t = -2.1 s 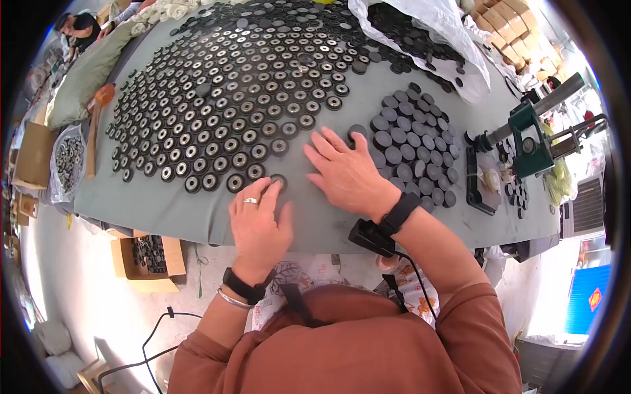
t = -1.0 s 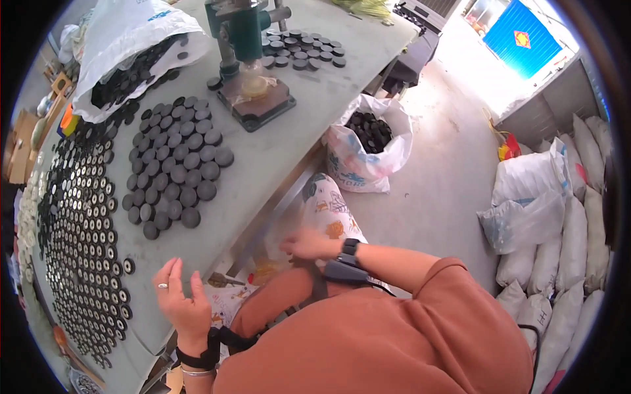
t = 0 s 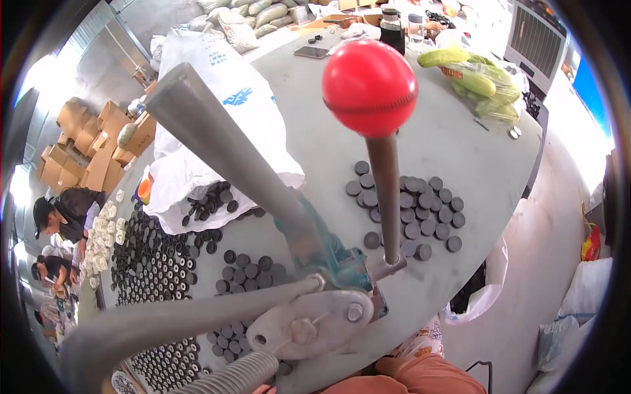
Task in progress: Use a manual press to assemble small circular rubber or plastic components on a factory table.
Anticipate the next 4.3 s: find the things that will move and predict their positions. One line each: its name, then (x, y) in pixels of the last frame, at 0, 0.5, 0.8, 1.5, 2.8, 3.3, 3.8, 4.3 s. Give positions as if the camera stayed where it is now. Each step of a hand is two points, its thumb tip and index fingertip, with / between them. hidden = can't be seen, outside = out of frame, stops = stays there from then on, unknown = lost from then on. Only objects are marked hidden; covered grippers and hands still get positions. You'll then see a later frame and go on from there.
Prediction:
black plastic cap: hidden hidden hidden hidden (276, 245) (246, 206) hidden hidden
black plastic cap: (302, 260) (302, 260) (302, 260) (302, 260) (302, 260) (302, 260) (240, 308) (186, 345)
left hand: outside/(269, 388) outside/(272, 386) outside/(274, 385) (300, 280)/(294, 267) (275, 256)/(277, 232) (258, 210)/(243, 201) (319, 246)/(316, 240) (193, 335)/(190, 319)
right hand: (292, 347)/(302, 344) (358, 354)/(368, 350) (379, 358)/(386, 352) (387, 276)/(387, 269) (386, 283)/(386, 278) (385, 287)/(385, 282) (396, 272)/(394, 268) (402, 262)/(401, 257)

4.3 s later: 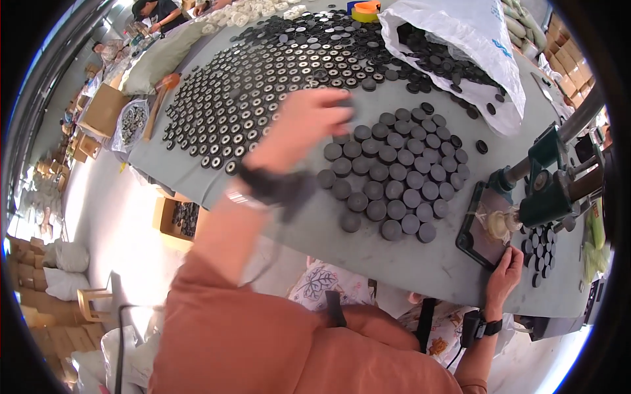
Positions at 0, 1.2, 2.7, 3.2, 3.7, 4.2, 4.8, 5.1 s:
black plastic cap: (344, 106) (277, 159) hidden hidden (279, 161) stops
black plastic cap: (481, 147) (481, 147) (478, 144) (477, 121) stops
left hand: (346, 112)/(351, 101) (273, 156)/(270, 154) (474, 141)/(477, 136) (416, 107)/(400, 99) (422, 219)/(439, 183) (409, 263)/(430, 234) (403, 242)/(423, 227) (441, 196)/(452, 179)
right hand: (510, 251)/(509, 248) (508, 248)/(509, 243) (497, 222)/(502, 215) (500, 224)/(504, 214) (504, 217)/(502, 211) (495, 205)/(490, 196) (504, 223)/(510, 210) (523, 246)/(521, 239)

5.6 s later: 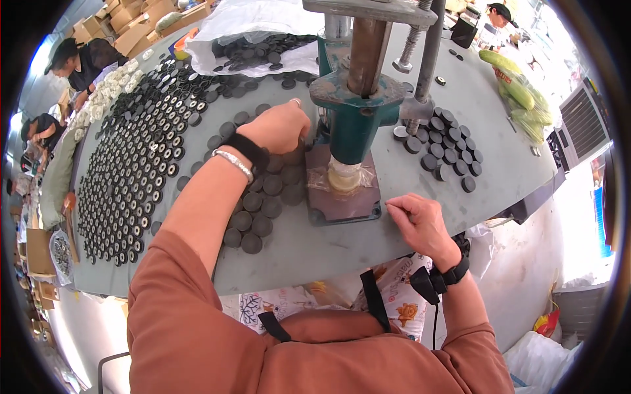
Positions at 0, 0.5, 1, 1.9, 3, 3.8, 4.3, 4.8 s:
dark grey capped wheel: (282, 189) (271, 226) (191, 265) (191, 267) (198, 253) (198, 257) hidden hidden
dark grey capped wheel: hidden (279, 139) (252, 136) (217, 132) (160, 191) (158, 196) (171, 200) (176, 202)
left hand: (284, 138)/(297, 140) (259, 232)/(261, 224) (199, 256)/(194, 251) (200, 259)/(193, 252) (212, 255)/(198, 244) (214, 256)/(201, 249) (174, 245)/(161, 233) (177, 227)/(169, 202)
right hand: (392, 210)/(391, 206) (283, 235)/(271, 215) (289, 116)/(295, 112) (225, 121)/(212, 130) (169, 196)/(164, 184) (174, 195)/(174, 192) (198, 199)/(193, 188) (194, 194)/(193, 187)

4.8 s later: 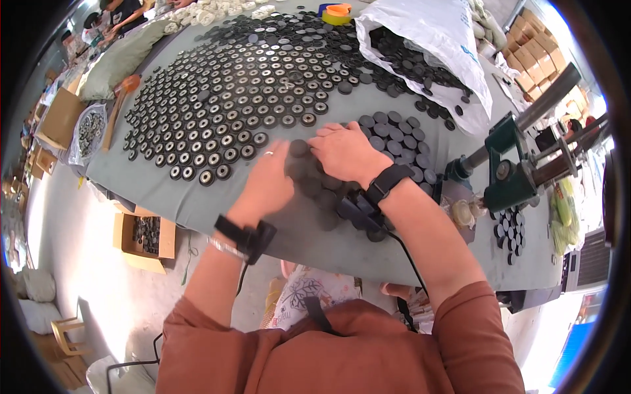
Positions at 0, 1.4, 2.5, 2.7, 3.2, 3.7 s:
press lever with red knob: (582, 153) (582, 153) (571, 188) (575, 196) (557, 186) (573, 217)
dark grey capped wheel: hidden (403, 211) (445, 202) (453, 209) (451, 202) (454, 203)
left hand: (285, 173)/(289, 145) (406, 212)/(410, 193) (457, 207)/(453, 198) (455, 221)/(456, 201) (458, 217)/(451, 198) (458, 220)/(451, 194)
right hand: (320, 153)/(319, 145) (472, 265)/(473, 261) (571, 108)/(564, 113) (589, 105)/(583, 105) (583, 88)/(576, 96) unknown

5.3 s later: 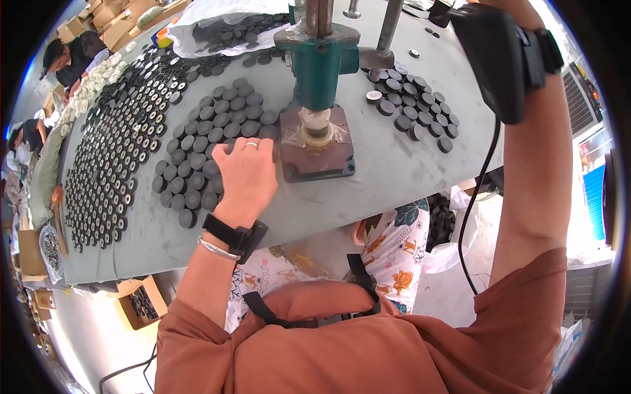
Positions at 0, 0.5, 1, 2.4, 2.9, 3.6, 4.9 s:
press lever with red knob: hidden hidden (399, 23) (420, 100) (404, 126) (401, 38) (385, 31)
dark grey capped wheel: (317, 129) (309, 128) (292, 127) (313, 126) (313, 130) (313, 130) (343, 123)
left hand: (269, 165)/(267, 143) (314, 140)/(297, 110) (299, 137)/(280, 114) (318, 138)/(287, 102) (275, 152)/(256, 126) (253, 164)/(244, 147) (326, 160)/(325, 154)

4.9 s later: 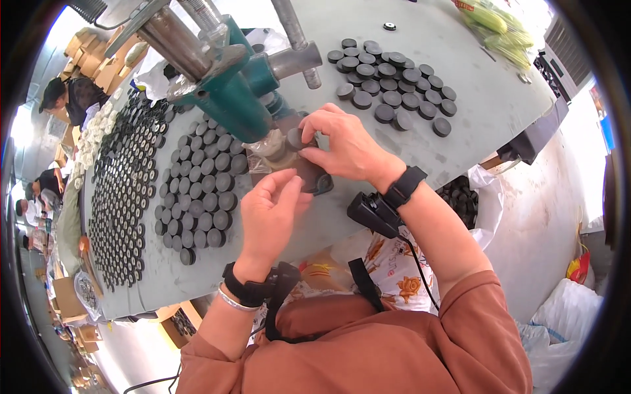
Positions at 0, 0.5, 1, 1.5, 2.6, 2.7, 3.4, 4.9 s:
press lever with red knob: (288, 20) (288, 20) (288, 20) (288, 20) (288, 20) (288, 20) (258, 20) (168, 77)
dark grey capped wheel: (299, 139) (309, 184) (297, 195) (277, 197) (271, 154) stops
left hand: (295, 180)/(298, 171) (306, 193)/(305, 170) (300, 202)/(300, 176) (270, 190)/(306, 187) (237, 214)/(226, 202) (239, 225)/(222, 210) (244, 200)/(232, 187) (284, 159)/(249, 126)
right hand: (312, 152)/(311, 139) (334, 190)/(331, 156) (321, 201)/(314, 175) (310, 216)/(301, 191) (326, 118)/(337, 107) (319, 132)/(329, 107) unknown

